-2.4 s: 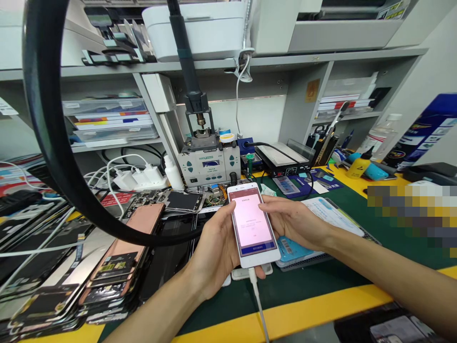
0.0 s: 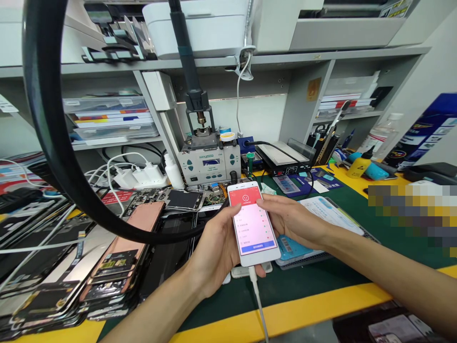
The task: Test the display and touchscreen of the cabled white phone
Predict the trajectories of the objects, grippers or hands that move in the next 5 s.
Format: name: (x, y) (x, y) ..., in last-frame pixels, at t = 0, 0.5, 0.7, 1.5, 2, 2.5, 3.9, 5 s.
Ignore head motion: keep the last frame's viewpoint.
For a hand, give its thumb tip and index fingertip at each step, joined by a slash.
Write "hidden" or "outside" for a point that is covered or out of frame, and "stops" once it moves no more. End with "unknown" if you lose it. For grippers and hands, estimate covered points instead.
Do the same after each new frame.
left hand: (243, 206)/(262, 202) (247, 210)/(262, 207) (241, 205)/(265, 208) (234, 199)/(262, 200) (225, 195)/(261, 201) (229, 198)/(267, 209) (233, 200)/(271, 211) (232, 201)/(271, 209)
right hand: (255, 200)/(240, 201) (255, 209)/(240, 203) (261, 235)/(240, 204) (260, 215)/(242, 201) (285, 196)/(273, 191) (293, 245)/(285, 241) (290, 259)/(289, 269) (290, 242)/(284, 245)

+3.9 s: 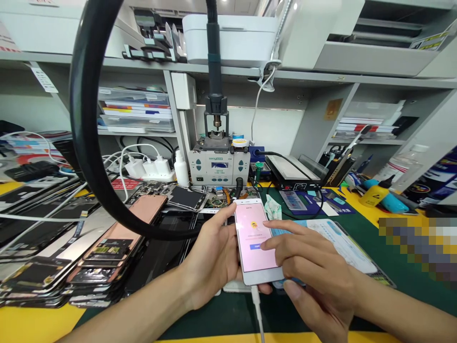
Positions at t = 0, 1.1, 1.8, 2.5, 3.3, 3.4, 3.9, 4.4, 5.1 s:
left hand: (238, 206)/(275, 225) (236, 207)/(275, 223) (235, 204)/(274, 219) (233, 204)/(270, 217) (235, 203)/(273, 220) (235, 203)/(273, 220) stops
right hand: (291, 282)/(289, 293) (293, 262)/(286, 265) (287, 276)/(274, 264) (282, 274)/(269, 260) (280, 271)/(266, 255) (280, 272)/(266, 255) (279, 270)/(266, 252) (276, 267)/(264, 251) (278, 265)/(267, 248)

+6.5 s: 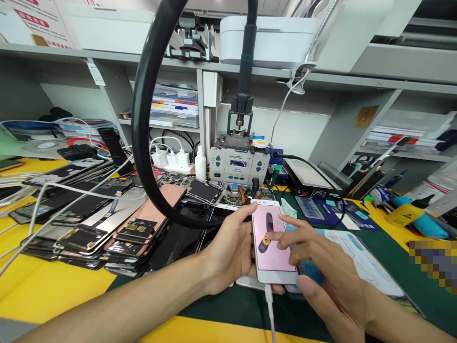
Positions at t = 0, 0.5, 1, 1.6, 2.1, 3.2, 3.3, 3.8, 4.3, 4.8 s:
right hand: (304, 281)/(293, 273) (300, 270)/(292, 264) (307, 276)/(299, 279) (314, 276)/(309, 288) (321, 273)/(316, 289) (303, 278)/(295, 274) (304, 279)/(294, 275) (303, 281)/(294, 277) (301, 276)/(290, 269) (297, 270)/(289, 264)

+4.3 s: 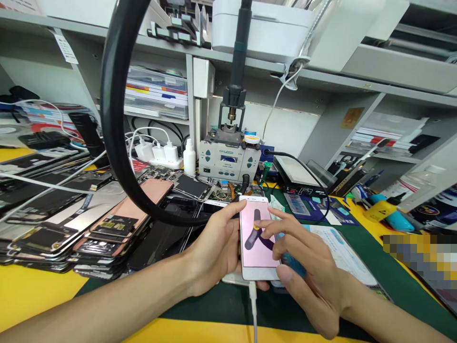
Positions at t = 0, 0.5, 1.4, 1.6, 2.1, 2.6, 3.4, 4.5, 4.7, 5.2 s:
left hand: (247, 201)/(278, 217) (245, 201)/(277, 218) (246, 201)/(277, 222) (247, 200)/(279, 227) (248, 203)/(272, 235) (247, 202)/(281, 232) (248, 202)/(280, 222) stops
right hand: (286, 273)/(276, 266) (283, 266)/(275, 261) (283, 273)/(273, 266) (281, 278)/(272, 269) (269, 288)/(262, 278) (279, 271)/(273, 274) (295, 254)/(285, 258) (298, 252)/(290, 258) (299, 253)/(292, 261) (329, 273)/(326, 284)

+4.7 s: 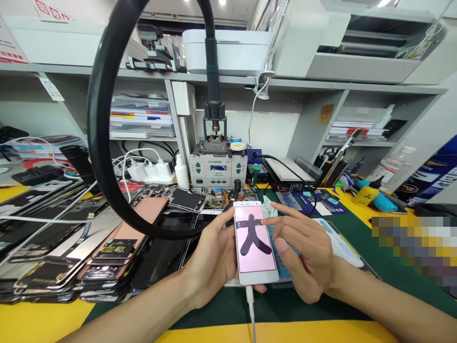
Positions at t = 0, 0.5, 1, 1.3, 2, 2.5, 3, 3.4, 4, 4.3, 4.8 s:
white smartphone with charging cable: (255, 242) (255, 242) (248, 223) (248, 218) (255, 230) (257, 234) stops
left hand: (236, 210)/(268, 223) (236, 210)/(268, 221) (226, 199)/(257, 207) (227, 197)/(262, 208) (232, 206)/(267, 210) (232, 208)/(266, 213) (232, 208)/(267, 213) (233, 208)/(266, 212) (232, 207)/(266, 214) stops
right hand: (282, 249)/(277, 256) (305, 262)/(303, 272) (303, 254)/(309, 277) (298, 258)/(290, 260) (289, 276)/(280, 277) (284, 275)/(275, 271) (284, 280)/(273, 273) (284, 285)/(278, 283) (290, 296)/(280, 300) (291, 302)/(279, 308) (290, 305)/(280, 313)

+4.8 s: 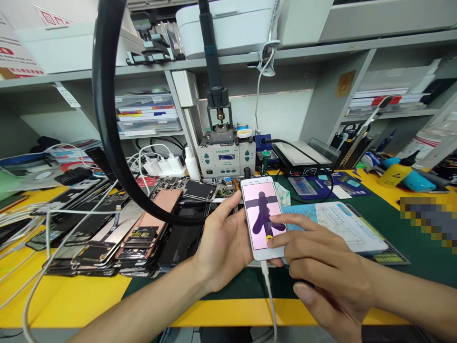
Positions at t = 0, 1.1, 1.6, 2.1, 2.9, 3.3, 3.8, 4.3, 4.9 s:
white smartphone with charging cable: (265, 218) (264, 218) (265, 218) (258, 209) (258, 210) stops
left hand: (240, 193)/(278, 200) (241, 193)/(279, 203) (240, 192)/(280, 200) (231, 187)/(268, 190) (233, 189)/(268, 192) (236, 191)/(271, 193) stops
right hand: (303, 283)/(293, 290) (302, 281)/(288, 285) (308, 271)/(296, 277) (316, 262)/(307, 271) (313, 265)/(305, 273) (313, 255)/(304, 262) (311, 209)/(299, 194) (303, 259)/(275, 244) (296, 258)/(273, 243)

